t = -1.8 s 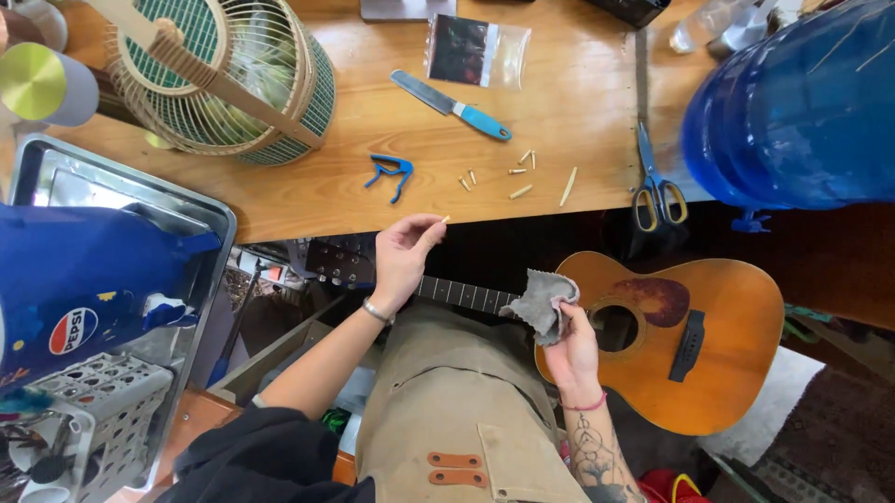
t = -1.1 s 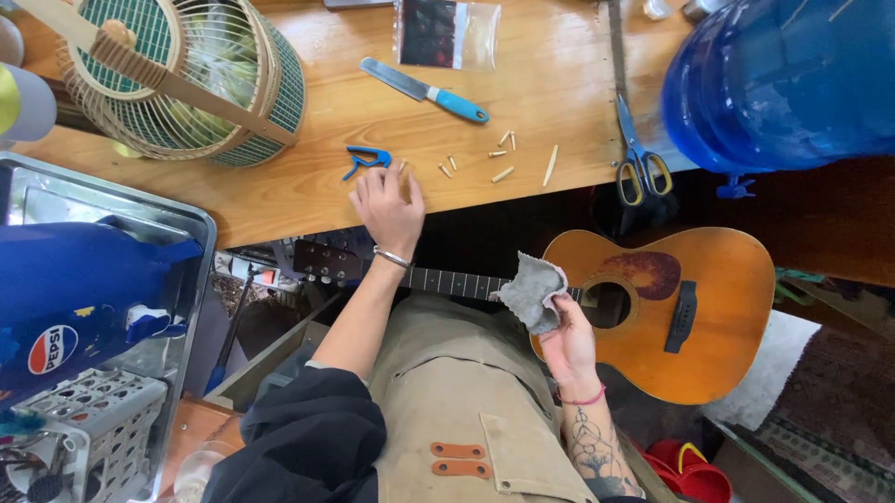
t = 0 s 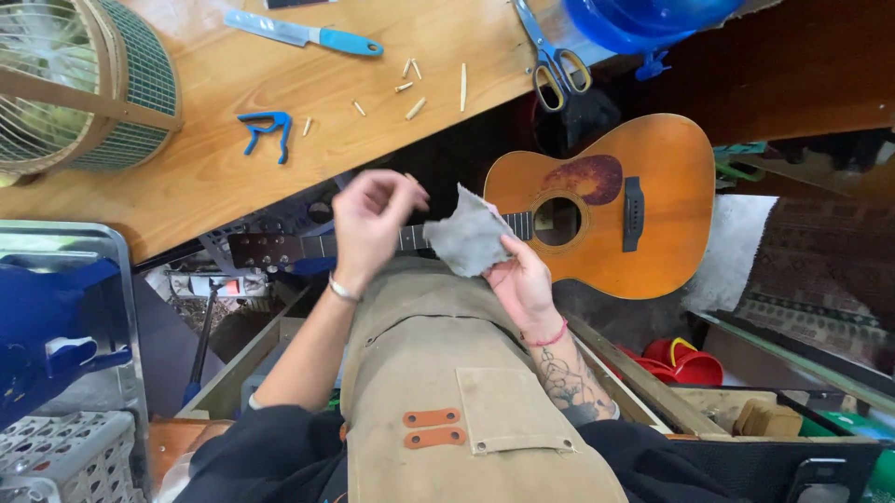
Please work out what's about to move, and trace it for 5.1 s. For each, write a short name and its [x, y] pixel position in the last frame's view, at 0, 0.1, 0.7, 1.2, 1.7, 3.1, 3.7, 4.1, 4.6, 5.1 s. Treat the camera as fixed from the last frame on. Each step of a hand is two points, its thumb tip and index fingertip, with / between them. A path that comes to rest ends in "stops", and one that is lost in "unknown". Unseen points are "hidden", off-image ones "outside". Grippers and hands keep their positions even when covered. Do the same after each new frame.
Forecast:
grey polishing cloth: [468, 235] [473, 229] [477, 247] [500, 248] [511, 249] [486, 278] [500, 289] [504, 288] [510, 303] [532, 257]
cream bridge pin: hidden hidden [477, 247] [501, 266] hidden [507, 307] [521, 321] [527, 334] [531, 342] hidden
left hand: [418, 183]/[419, 188] [453, 220]/[452, 220] [469, 247]/[475, 248] [493, 269]/[496, 262] [476, 274]/[476, 286] [495, 285]/[496, 297] [504, 297]/[505, 308] [503, 299]/[507, 314] [513, 310]/[512, 321] [500, 311]/[510, 304]
right hand: [505, 229]/[489, 214] [502, 228]/[484, 213] [493, 256]/[482, 236] [497, 268]/[509, 257] [476, 284]/[482, 280] [501, 293]/[495, 278] [512, 308]/[504, 283] [508, 313]/[513, 296] [515, 327]/[520, 306] [503, 303]/[517, 301]

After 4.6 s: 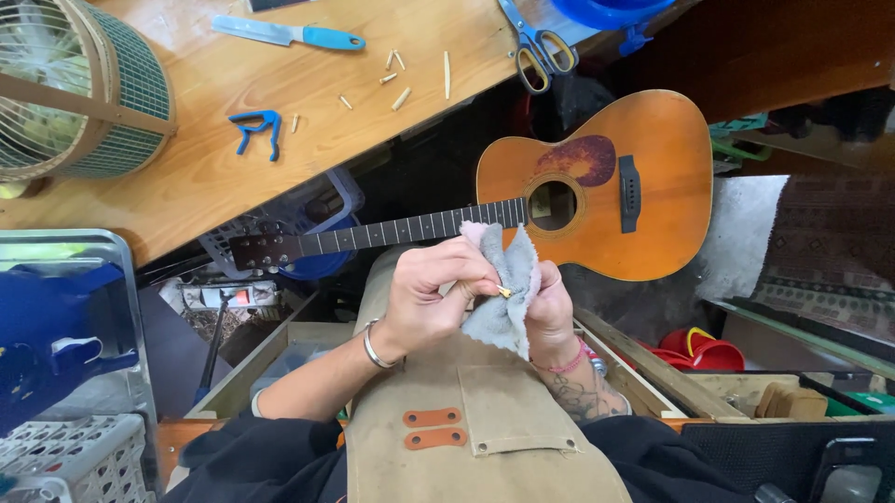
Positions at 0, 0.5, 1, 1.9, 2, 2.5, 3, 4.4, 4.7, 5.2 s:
grey polishing cloth: [505, 284] [520, 232] [494, 237] [519, 226] [517, 226] [502, 228] [515, 227] [486, 262] [491, 243] [495, 266]
cream bridge pin: [503, 292] hidden hidden [296, 124] stops
cream bridge pin: [345, 102] [345, 102] [345, 102] [345, 102] [345, 102] [415, 128] [508, 251] hidden hidden [494, 293]
left hand: [499, 279]/[499, 291] [485, 279]/[497, 275] [482, 269]/[485, 275] [339, 119]/[331, 116] [360, 112]/[349, 112] [409, 138]/[409, 142] [491, 248]/[500, 245] [480, 260]/[485, 256] [471, 256]/[477, 271] [483, 284]/[491, 288]
right hand: [511, 306]/[516, 286] [495, 280]/[508, 276] [482, 271]/[488, 279] [533, 234]/[534, 228] [531, 234]/[532, 227] [520, 249]/[522, 249] [519, 254]/[525, 246] [493, 249]/[488, 247] [485, 267]/[496, 266] [503, 271]/[500, 258]

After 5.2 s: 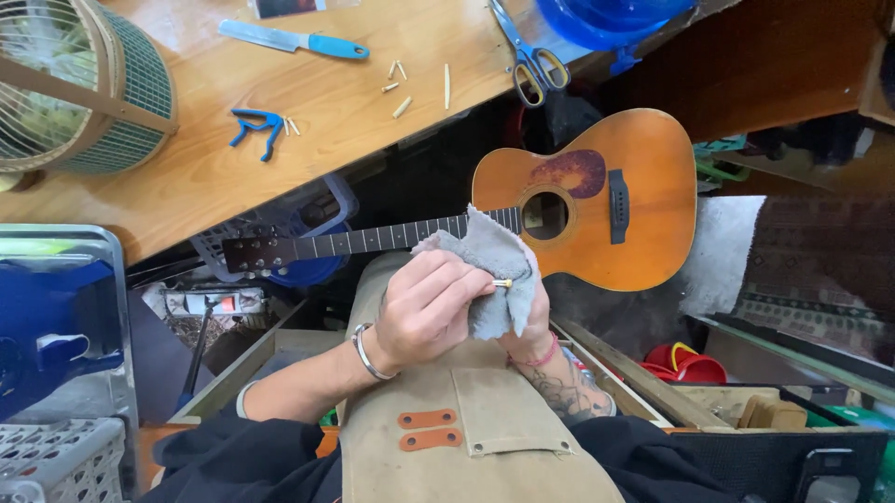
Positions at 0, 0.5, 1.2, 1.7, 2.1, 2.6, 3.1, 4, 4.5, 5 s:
grey polishing cloth: [494, 268] [499, 240] [557, 199] [586, 212] [584, 249] [515, 225] [456, 224] [500, 212] [528, 224] [568, 231]
cream bridge pin: [502, 284] hidden hidden hidden hidden hidden hidden [435, 191] [325, 124] [314, 122]
left hand: [489, 278]/[495, 283] [463, 275]/[490, 255] [548, 226]/[541, 241] [586, 218]/[594, 230] [571, 234]/[579, 244] [522, 240]/[523, 247] [444, 213]/[435, 216] [427, 192]/[446, 213] [329, 131]/[329, 130] [384, 112]/[378, 105]
right hand: [502, 274]/[499, 261] [509, 262]/[508, 247] [557, 226]/[565, 224] [605, 213]/[598, 231] [582, 221]/[587, 245] [530, 229]/[524, 237] [471, 188]/[462, 216] [513, 188]/[489, 183] [549, 201]/[521, 189] [593, 207]/[565, 197]

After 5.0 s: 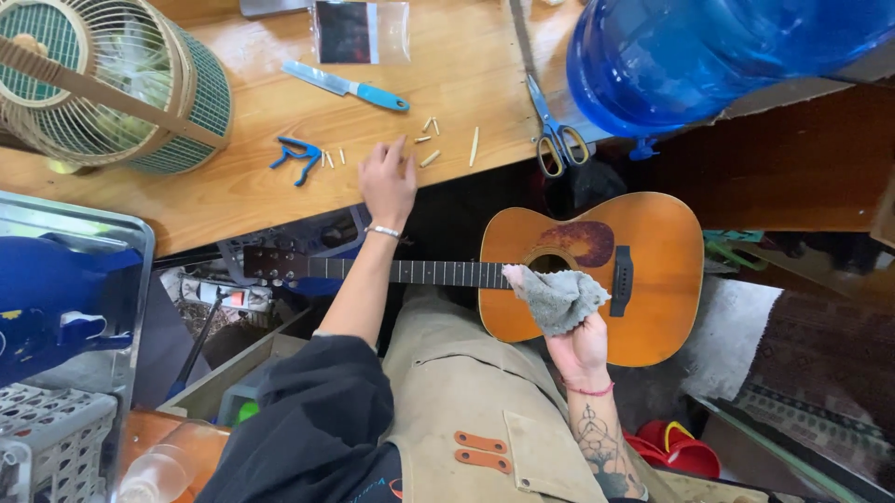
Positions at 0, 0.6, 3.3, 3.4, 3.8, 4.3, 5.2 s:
grey polishing cloth: [559, 296] [528, 288] hidden hidden [495, 261] [510, 304] [519, 307]
cream bridge pin: [422, 138] [500, 251] hidden hidden hidden hidden hidden
left hand: [410, 154]/[405, 147] [496, 247]/[497, 249] unknown
right hand: [586, 278]/[561, 263] [550, 273]/[531, 266] unknown

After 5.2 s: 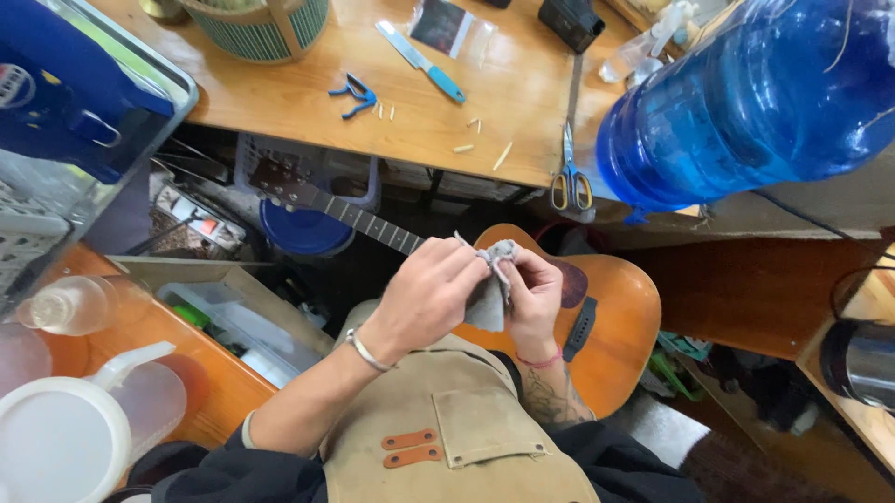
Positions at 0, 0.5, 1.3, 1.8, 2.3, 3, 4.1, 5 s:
grey polishing cloth: [489, 284] [463, 295] [467, 270] [488, 268] [496, 284] [498, 280] [505, 241] [509, 297]
cream bridge pin: hidden hidden hidden [437, 140] [457, 125] [460, 133] [453, 114] [453, 114]
cream bridge pin: [473, 123] [473, 123] [473, 123] [473, 123] [473, 123] [473, 123] [500, 220] hidden
left hand: [476, 268]/[482, 279] [463, 278]/[468, 268] [457, 256]/[459, 259] [436, 147]/[429, 164] [452, 129]/[442, 138] [450, 130]/[445, 140] [499, 215]/[502, 216] [524, 285]/[521, 288]
right hand: [496, 260]/[496, 265] [476, 250]/[458, 260] [470, 236]/[471, 263] [503, 237]/[489, 250] [519, 258]/[503, 270] [522, 254]/[505, 269] [521, 254]/[501, 263] [513, 294]/[509, 305]

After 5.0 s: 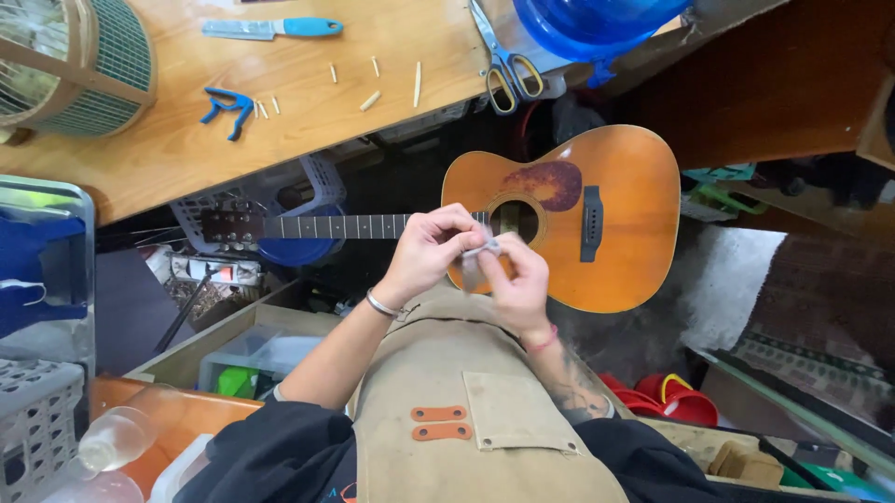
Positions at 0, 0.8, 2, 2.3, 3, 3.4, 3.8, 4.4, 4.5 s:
grey polishing cloth: [478, 256] [521, 249] [494, 292] [487, 304] [475, 312] [472, 280] [491, 289] [454, 259] [443, 248]
cream bridge pin: hidden [478, 263] hidden hidden hidden [471, 300] [468, 300] hidden hidden
left hand: [487, 238]/[484, 242] [478, 264]/[487, 267] [477, 275]/[480, 282] [484, 298]/[478, 319] [459, 285]/[455, 293] [467, 297]/[465, 322] [468, 298]/[473, 319] [456, 270]/[453, 290] [441, 272]/[444, 283]
right hand: [481, 249]/[481, 264] [550, 252]/[529, 239] [497, 262]/[502, 280] [492, 295]/[483, 295] [479, 273]/[470, 288] [483, 290]/[478, 297] [511, 283]/[496, 260] [469, 278]/[467, 275] [465, 274]/[468, 275]

